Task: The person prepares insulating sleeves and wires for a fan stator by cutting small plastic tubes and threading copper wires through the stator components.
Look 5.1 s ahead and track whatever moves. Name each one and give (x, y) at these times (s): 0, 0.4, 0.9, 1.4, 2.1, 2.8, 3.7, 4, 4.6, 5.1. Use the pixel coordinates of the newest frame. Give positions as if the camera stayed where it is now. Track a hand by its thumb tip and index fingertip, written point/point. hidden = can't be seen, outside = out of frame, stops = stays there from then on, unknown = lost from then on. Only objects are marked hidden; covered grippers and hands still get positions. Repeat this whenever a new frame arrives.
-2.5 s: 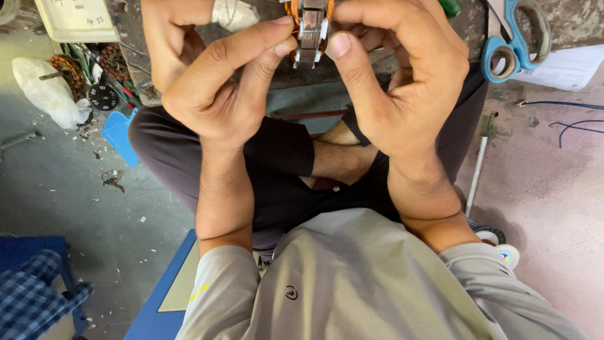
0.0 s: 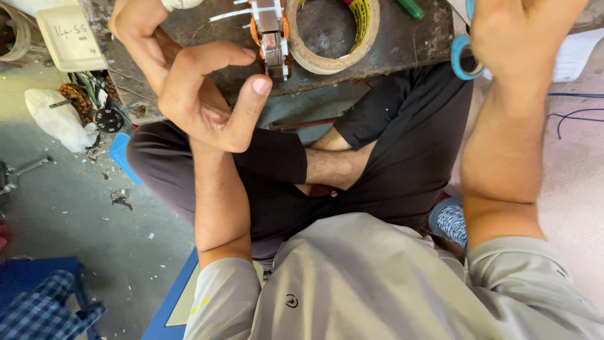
copper-wound fan stator: (270, 33) (271, 30) (272, 29) (275, 26) (287, 26) (295, 35) (289, 34) (297, 32) (292, 34) (284, 34)
short white insulating sleeve: hidden (314, 38) (306, 39) (298, 39) hidden hidden hidden hidden hidden hidden
left hand: (274, 80)/(243, 56) (277, 73)/(253, 48) (278, 73)/(254, 47) (282, 70)/(253, 44) (279, 64)/(243, 21) (302, 89)/(255, 17) (294, 87)/(233, 22) (294, 87)/(240, 20) (294, 86)/(235, 23) (292, 90)/(233, 26)

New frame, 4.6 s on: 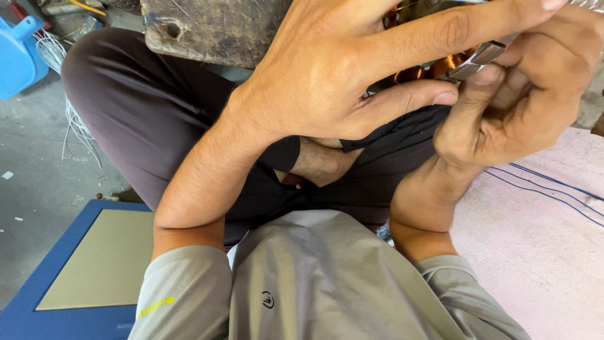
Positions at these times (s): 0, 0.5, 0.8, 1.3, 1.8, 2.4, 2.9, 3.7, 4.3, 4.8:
copper-wound fan stator: (448, 45) (451, 44) (453, 44) (476, 34) (474, 34) (476, 30) stops
left hand: (412, 99)/(488, 21) (414, 103)/(496, 27) (414, 107)/(500, 26) (433, 105)/(451, 32) (433, 104)/(452, 34) (437, 98)/(448, 50) (434, 84)/(458, 44) (434, 93)/(457, 38) (427, 91)/(446, 52) (427, 92)/(453, 57)
right hand: (493, 58)/(512, 45) (485, 62)/(504, 51) (485, 67)/(501, 54) (489, 80)/(521, 52) (494, 66)/(519, 50) (502, 62)/(520, 47) (495, 64)/(515, 52) (498, 76)/(510, 58) (487, 75)/(498, 53) (490, 66)/(497, 50)

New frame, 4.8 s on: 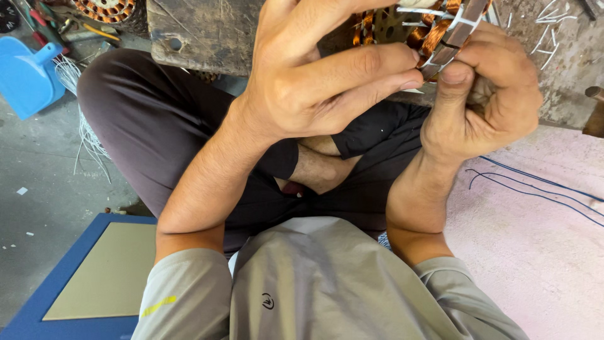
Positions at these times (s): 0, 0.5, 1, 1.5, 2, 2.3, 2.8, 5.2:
copper-wound fan stator: (425, 30) (423, 30) (423, 30) (422, 32) (428, 27) (406, 10) (409, 8) hidden
short white insulating sleeve: hidden hidden hidden hidden (443, 72) (432, 60) (436, 56) hidden
left hand: (391, 89)/(404, 54) (391, 78)/(414, 29) (392, 83)/(405, 52) (387, 78)/outside (390, 87)/(387, 49) (393, 78)/(373, 48) (391, 90)/(383, 6) (392, 55)/(391, 22)
right hand: (448, 64)/(456, 49) (447, 62)/(457, 46) (448, 65)/(461, 46) (446, 60)/(459, 45) (461, 103)/(503, 64) (470, 92)/(510, 74) (540, 25)/(564, 18) (416, 112)/(506, 45)

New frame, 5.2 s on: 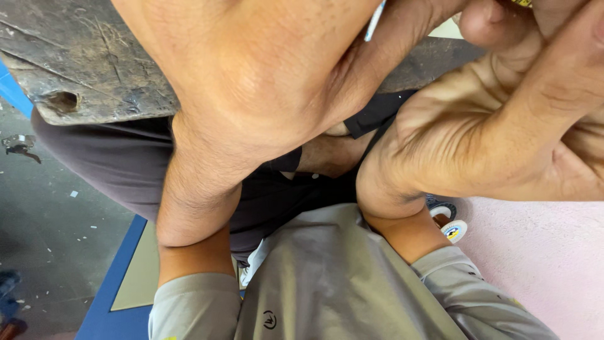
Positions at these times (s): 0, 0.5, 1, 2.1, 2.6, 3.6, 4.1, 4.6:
copper-wound fan stator: hidden hidden hidden hidden (411, 51) (359, 128) (363, 162) hidden
right hand: (422, 105)/outside (407, 138)/outside (397, 143)/(529, 3) (386, 138)/outside (577, 128)/outside (405, 91)/(439, 67) (384, 121)/(430, 82) (446, 157)/(486, 154)

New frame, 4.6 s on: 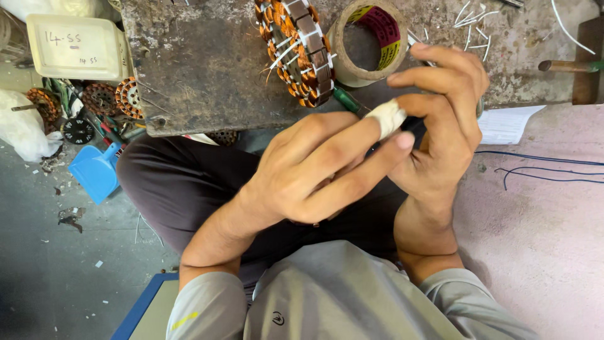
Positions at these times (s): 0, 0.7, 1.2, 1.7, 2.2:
left hand: (363, 148)/(394, 130) (358, 159)/(376, 153) (357, 159)/(376, 149) (364, 124)/(373, 110) (351, 129)/(337, 114)
right hand: (374, 111)/(395, 109) (385, 111)/(382, 128) (381, 114)/(377, 134) (380, 125)/(376, 135) (380, 115)/(389, 100)

